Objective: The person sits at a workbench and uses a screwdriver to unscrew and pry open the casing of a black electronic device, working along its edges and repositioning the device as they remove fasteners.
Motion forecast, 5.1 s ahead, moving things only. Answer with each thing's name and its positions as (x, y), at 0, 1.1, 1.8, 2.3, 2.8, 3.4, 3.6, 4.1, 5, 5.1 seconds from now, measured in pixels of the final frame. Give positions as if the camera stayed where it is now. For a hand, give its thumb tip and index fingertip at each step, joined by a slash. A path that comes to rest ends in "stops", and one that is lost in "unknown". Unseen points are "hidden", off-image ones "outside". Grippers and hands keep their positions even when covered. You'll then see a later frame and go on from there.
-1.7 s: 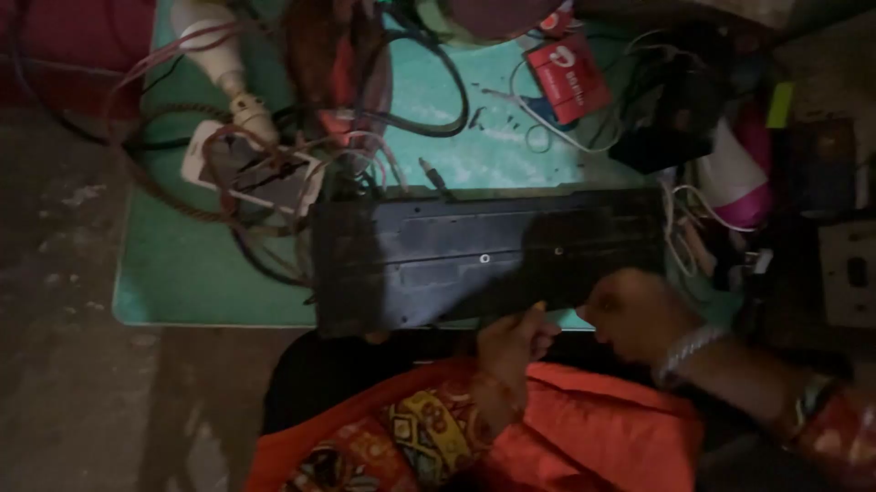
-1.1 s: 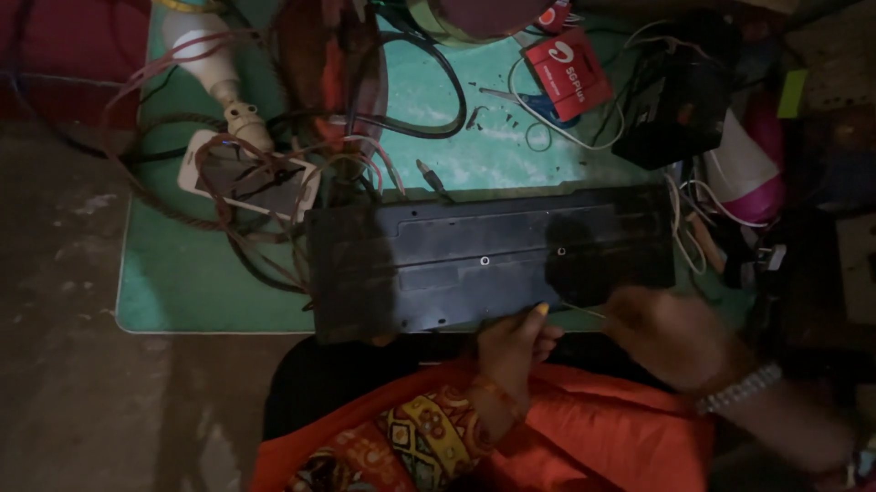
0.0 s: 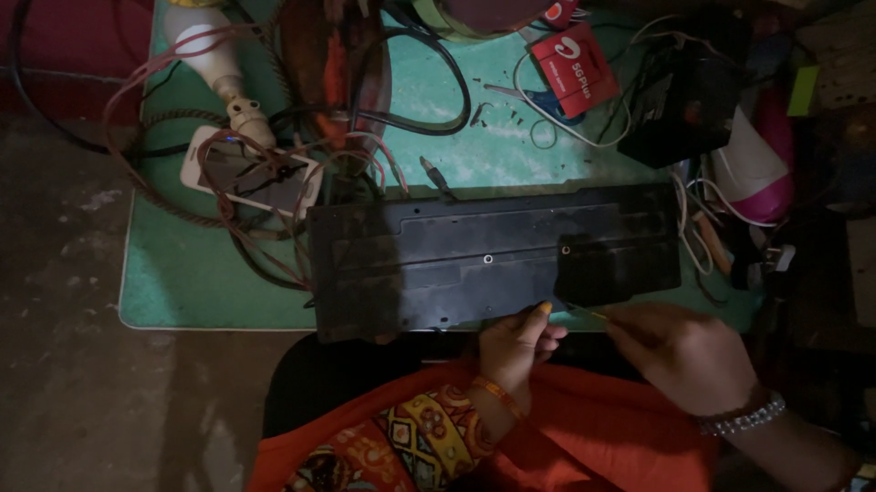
yellow-handled screwdriver: (609, 320) (598, 304) (595, 306) (602, 302) (599, 308) (600, 303) (608, 310) (606, 318) (604, 309) (603, 309)
right hand: (610, 334)/(608, 309) (595, 302)/(598, 314) (603, 318)/(597, 309) (613, 309)/(610, 309) (603, 318)/(604, 312) (599, 294)/(605, 316) (600, 306)/(614, 320) (612, 328)/(607, 311) (611, 300)/(604, 311) (609, 305)/(607, 317)

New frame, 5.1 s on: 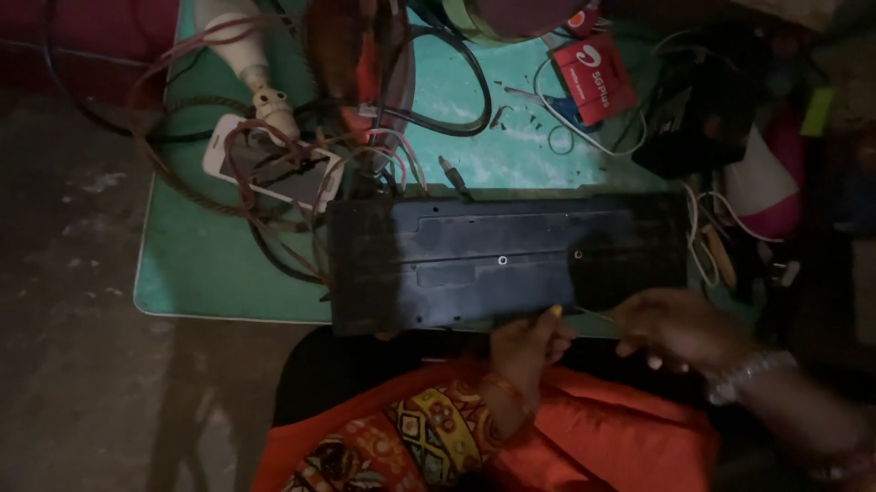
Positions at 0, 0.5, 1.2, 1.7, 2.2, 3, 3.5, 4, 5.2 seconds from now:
yellow-handled screwdriver: (612, 317) (616, 332) (606, 320) (615, 318) (608, 327) (609, 316) (617, 340) (609, 347) (602, 315)
left hand: (558, 309)/(565, 332) (555, 311)/(565, 325) (557, 309)/(564, 330) (559, 309)/(568, 328) (557, 308)/(566, 317) (557, 309)/(565, 322) (545, 313)/(554, 321) (547, 313)/(554, 323) (544, 306)/(550, 317)
right hand: (619, 313)/(616, 325) (621, 347)/(628, 330) (620, 338)/(601, 320) (625, 311)/(616, 320) (609, 344)/(603, 321) (606, 317)/(603, 325) (622, 354)/(620, 332) (616, 362)/(614, 340) (608, 316)/(599, 322)

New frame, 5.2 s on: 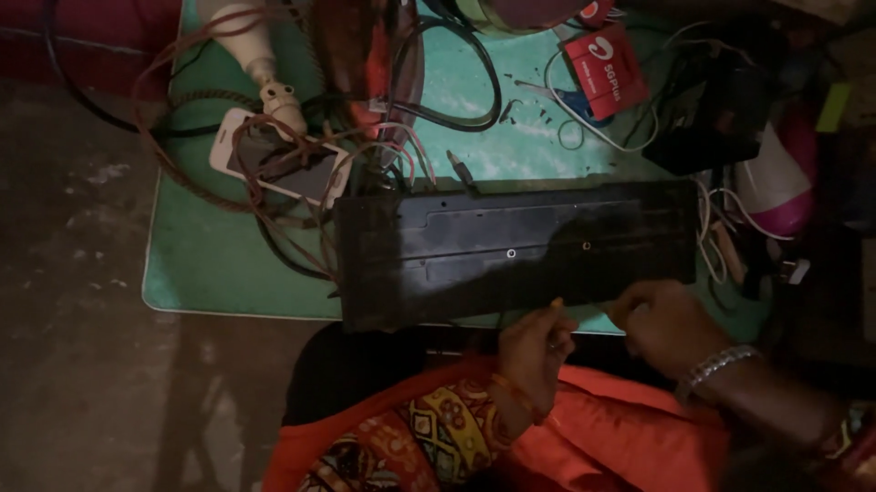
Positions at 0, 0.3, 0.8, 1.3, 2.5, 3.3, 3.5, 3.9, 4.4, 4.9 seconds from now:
black keyboard: (517, 254) (517, 256) (515, 254) (521, 254) (545, 259) (574, 265) (572, 263) (558, 258) (579, 255) (581, 256)
yellow-handled screwdriver: (616, 310) (625, 326) (617, 319) (613, 315) (751, 311) (564, 116) (549, 109) (768, 232) (733, 371) (700, 356)
left hand: (556, 302)/(562, 312) (554, 310)/(565, 309) (554, 301)/(560, 314) (556, 301)/(565, 315) (377, 276)/(350, 282) (353, 241)/(355, 238) (347, 243)/(343, 231) (343, 238)/(350, 243) (347, 309)/(336, 289) (365, 311)/(378, 297)
right hand: (622, 312)/(613, 317) (636, 323)/(628, 331) (625, 344)/(629, 332) (612, 318)/(615, 330) (733, 299)/(729, 292) (545, 132)/(561, 121) (537, 121)/(548, 107) (721, 226)/(707, 234) (726, 340)/(721, 338) (691, 326)/(686, 316)

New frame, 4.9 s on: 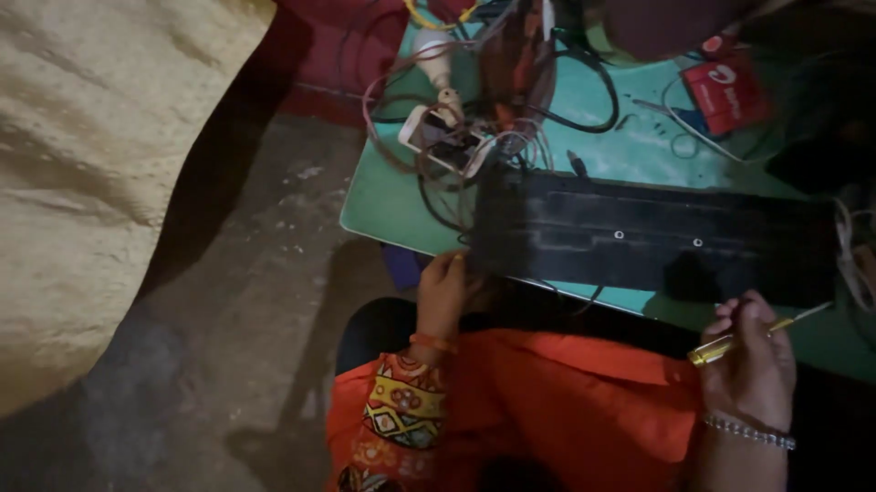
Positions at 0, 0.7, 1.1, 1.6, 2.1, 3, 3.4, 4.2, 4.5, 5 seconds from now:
yellow-handled screwdriver: (757, 335) (717, 321) (579, 287) (570, 279) (539, 286) (562, 289) (611, 297) (674, 278) (612, 280) (592, 281)
left hand: (459, 256)/(470, 252) (471, 237)/(479, 251) (494, 270)/(473, 251) (494, 271)/(472, 253) (495, 269)/(473, 251) (493, 267)/(470, 249) (491, 265)/(470, 247) (510, 277)/(496, 267) (517, 269)/(499, 268) (520, 267)/(500, 267)
right hand: (748, 305)/(745, 296) (696, 303)/(696, 298) (557, 279)/(561, 273) (543, 275)/(551, 282) (535, 285)/(540, 272) (540, 278)/(546, 279) (618, 284)/(603, 269) (692, 293)/(675, 273) (618, 285)/(619, 273) (583, 285)/(588, 272)

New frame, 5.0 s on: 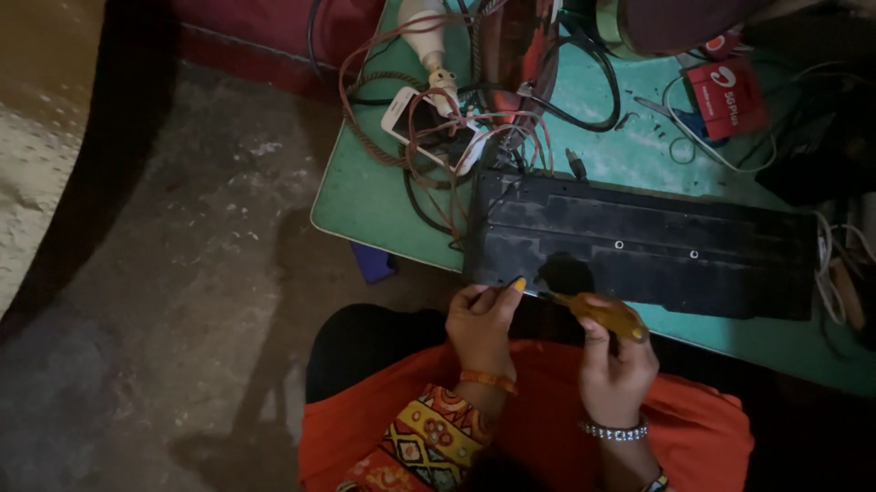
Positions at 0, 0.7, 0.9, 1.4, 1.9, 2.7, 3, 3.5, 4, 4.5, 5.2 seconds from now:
yellow-handled screwdriver: (597, 310) (602, 310) (601, 309) (590, 298) (591, 279) (560, 294) (548, 283) (553, 277) (544, 280) (559, 278) (545, 285)
right hand: (588, 315)/(593, 299) (591, 311)/(599, 294) (592, 311)/(598, 295) (578, 303)/(585, 288) (569, 280)/(592, 278) (540, 290)/(549, 280) (536, 283)/(545, 270) (537, 279)/(553, 275) (535, 275)/(550, 286) (539, 280)/(554, 275) (535, 285)/(554, 287)

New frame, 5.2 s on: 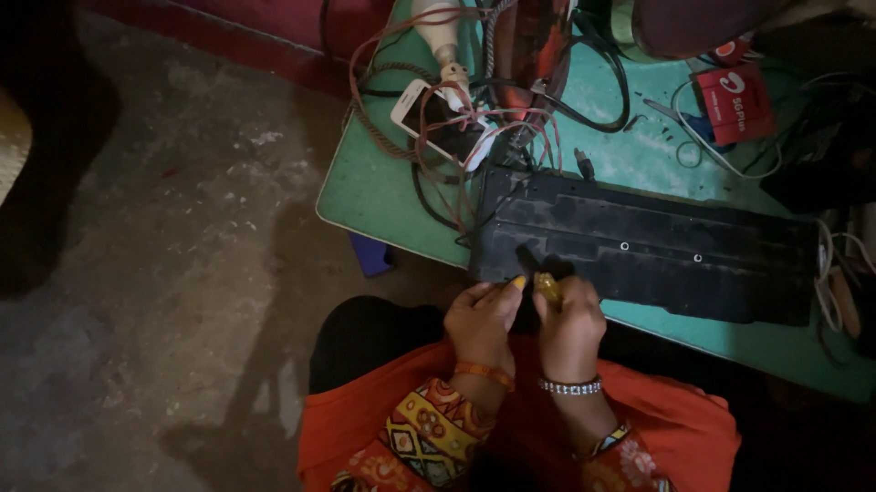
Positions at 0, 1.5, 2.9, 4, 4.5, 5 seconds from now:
yellow-handled screwdriver: (549, 290) (556, 291) (611, 308) (611, 303) (602, 298) (596, 275)
right hand: (539, 290)/(558, 292) (547, 297)/(557, 281) (597, 310)/(604, 297) (595, 301)/(604, 288) (580, 298)/(601, 288) (572, 277)/(591, 255)

